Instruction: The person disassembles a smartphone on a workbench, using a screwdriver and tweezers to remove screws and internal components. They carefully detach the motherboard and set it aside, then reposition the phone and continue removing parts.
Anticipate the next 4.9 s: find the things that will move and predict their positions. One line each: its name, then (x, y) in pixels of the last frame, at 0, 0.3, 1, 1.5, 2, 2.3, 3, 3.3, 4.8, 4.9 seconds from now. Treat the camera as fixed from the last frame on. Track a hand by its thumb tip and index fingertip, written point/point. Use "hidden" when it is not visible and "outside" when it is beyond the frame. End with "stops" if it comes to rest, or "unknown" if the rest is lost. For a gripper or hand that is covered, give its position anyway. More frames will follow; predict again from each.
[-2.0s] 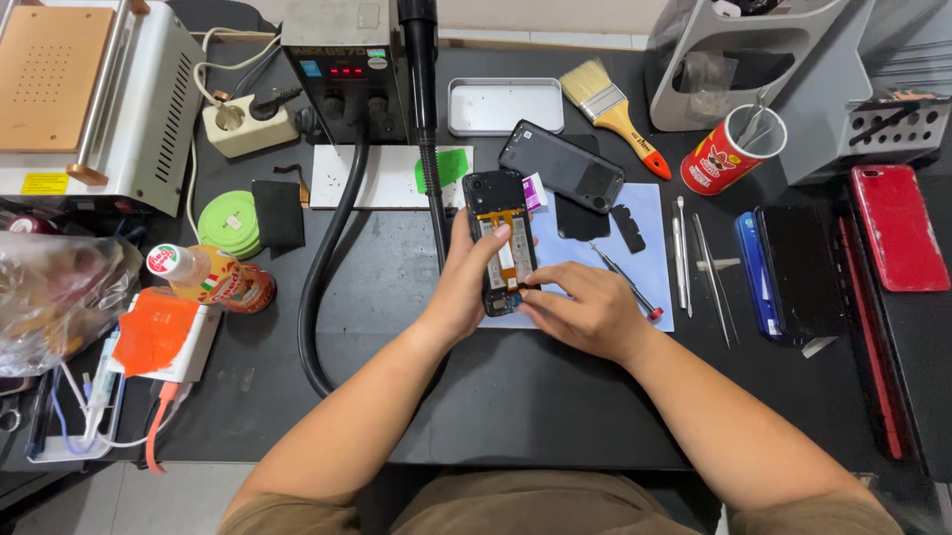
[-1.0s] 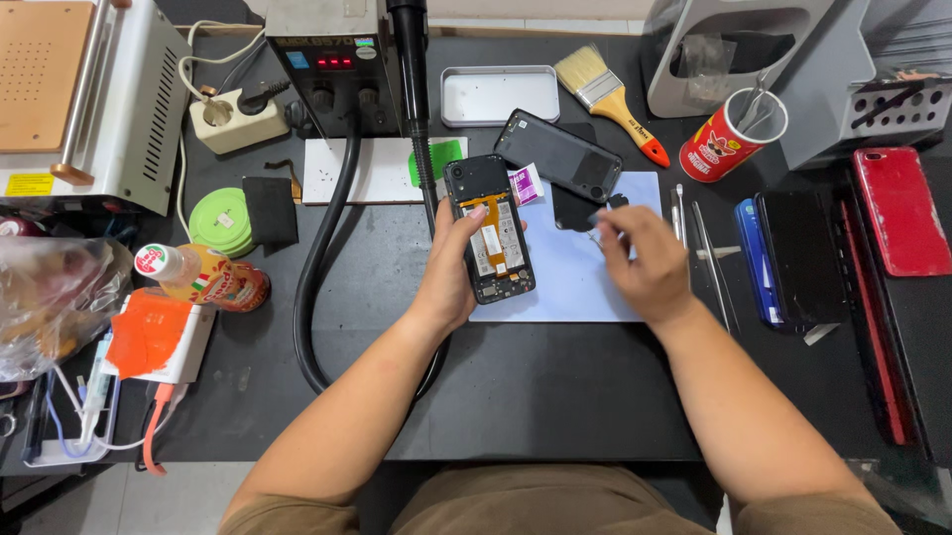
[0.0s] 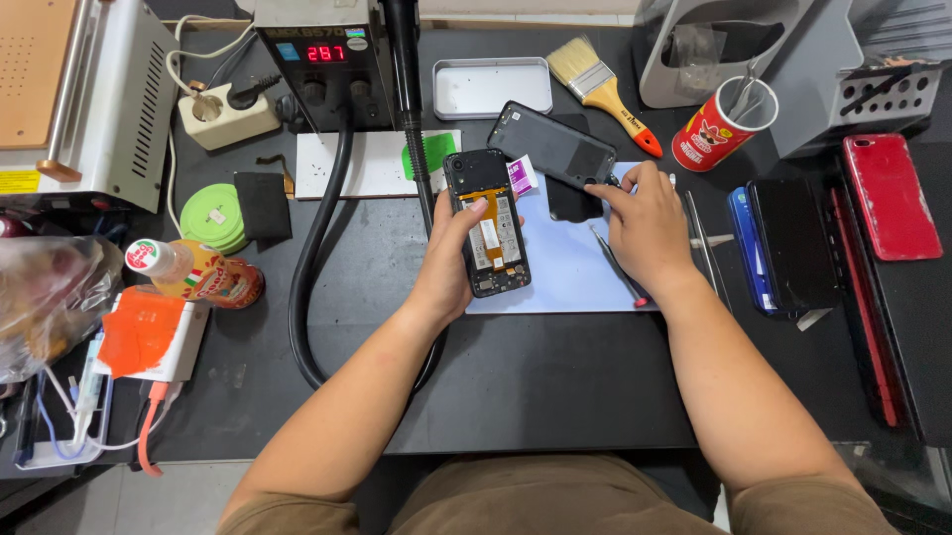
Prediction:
black phone back cover: (552, 146) (567, 164) stops
right hand: (616, 211)/(591, 193) (621, 203)/(611, 202) (609, 191)/(618, 180) (626, 181)/(633, 171) (618, 194)/(627, 191) (621, 182)/(629, 175) (693, 172)/(704, 169) (681, 182)/(673, 180) (636, 211)/(609, 203) (628, 219)/(596, 207)

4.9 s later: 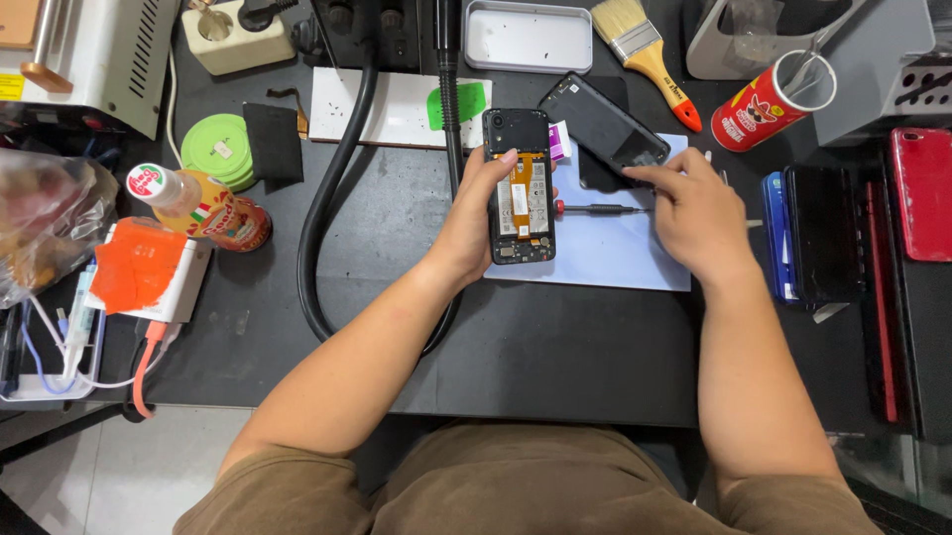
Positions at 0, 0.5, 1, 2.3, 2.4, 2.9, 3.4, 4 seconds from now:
black phone back cover: (604, 128) (609, 133) (619, 166) (642, 152) stops
small black speaker cover: hidden (667, 197) hidden (572, 157) stops
right hand: (664, 192)/(632, 176) (641, 196)/(642, 187) (693, 195)/(676, 185) (591, 165)/(593, 153) (590, 165)/(592, 154) (588, 168)/(590, 156) (582, 169)/(600, 166) (589, 174)/(601, 154)

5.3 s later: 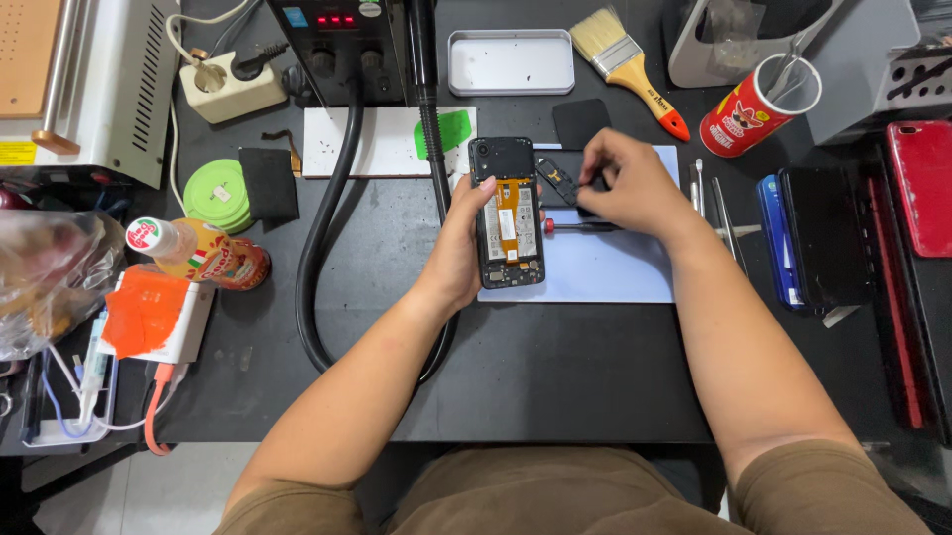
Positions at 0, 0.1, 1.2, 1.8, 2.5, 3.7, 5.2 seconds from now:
small black speaker cover: (558, 180) (556, 177) (545, 185) (545, 184) (554, 178) (554, 201) (536, 193)
right hand: (579, 196)/(590, 172) (569, 199)/(585, 175) (557, 198)/(551, 167) (569, 197)/(551, 173) (574, 183)/(548, 160) (560, 192)/(569, 185) (544, 213)/(545, 174)

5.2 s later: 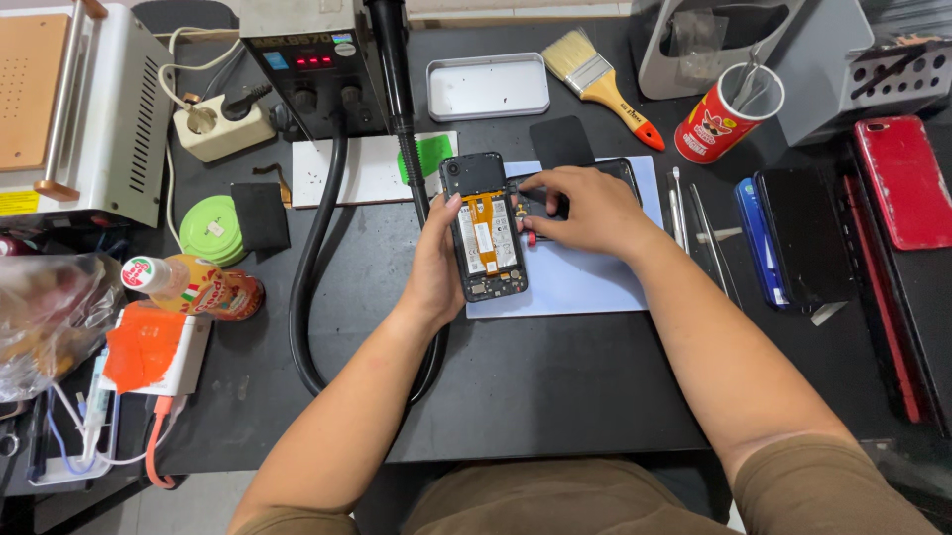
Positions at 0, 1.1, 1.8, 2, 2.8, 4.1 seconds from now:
small blue circuit board: hidden (544, 176) (525, 191) (527, 191) (518, 188) (518, 203)
left hand: (454, 194)/(493, 186) (452, 196)/(487, 185) (427, 192)/(492, 177) (426, 190)/(491, 174) (424, 190)/(491, 175) (447, 198)/(478, 171)
right hand: (528, 228)/(527, 191) (545, 183)/(542, 165) (538, 192)/(536, 178) (538, 192)/(536, 177) (535, 202)/(528, 179) (554, 182)/(564, 176)

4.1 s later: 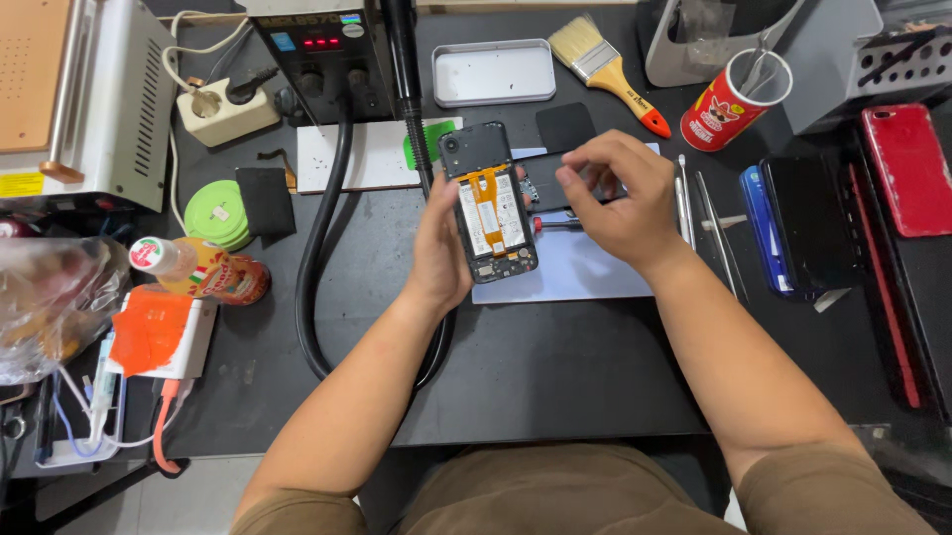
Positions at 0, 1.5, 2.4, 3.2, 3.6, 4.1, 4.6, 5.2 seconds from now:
opened black smartphone: (488, 202) (487, 190) (591, 185) (577, 265) stops
red-capped precision screwdriver: (567, 223) (613, 176) (655, 188) (606, 247) (616, 241) (638, 181) (577, 200) (571, 215)
purple and white sachet: hidden hidden (488, 215) (464, 205) stops
left hand: (454, 184)/(484, 158) (462, 205)/(454, 146) (518, 254)/(510, 220) (547, 303)/(553, 234) (549, 302)/(548, 239) (539, 301)/(535, 233) stops
right hand: (562, 169)/(573, 163) (602, 191)/(602, 185) (600, 255)/(624, 172) (615, 305)/(593, 236) (614, 306)/(601, 236) (635, 203)/(620, 189) (571, 210)/(600, 168) (561, 225)/(583, 196)

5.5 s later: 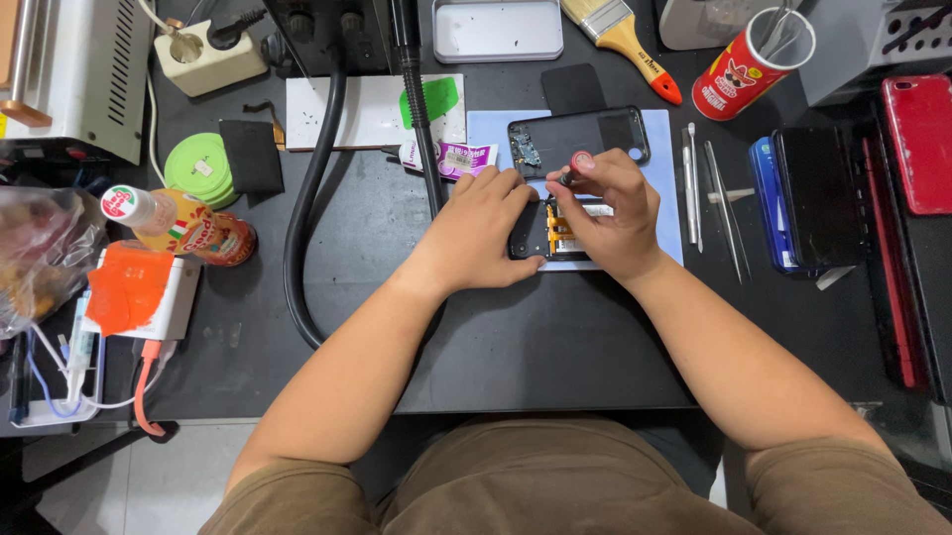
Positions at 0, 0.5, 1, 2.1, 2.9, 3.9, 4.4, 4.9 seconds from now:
right hand: (555, 188)/(581, 158) (558, 175)/(598, 145) (562, 179)/(598, 148) (560, 190)/(588, 156) (545, 201)/(576, 154) (566, 183)/(593, 161) (564, 186)/(604, 153) (576, 176)/(599, 152)

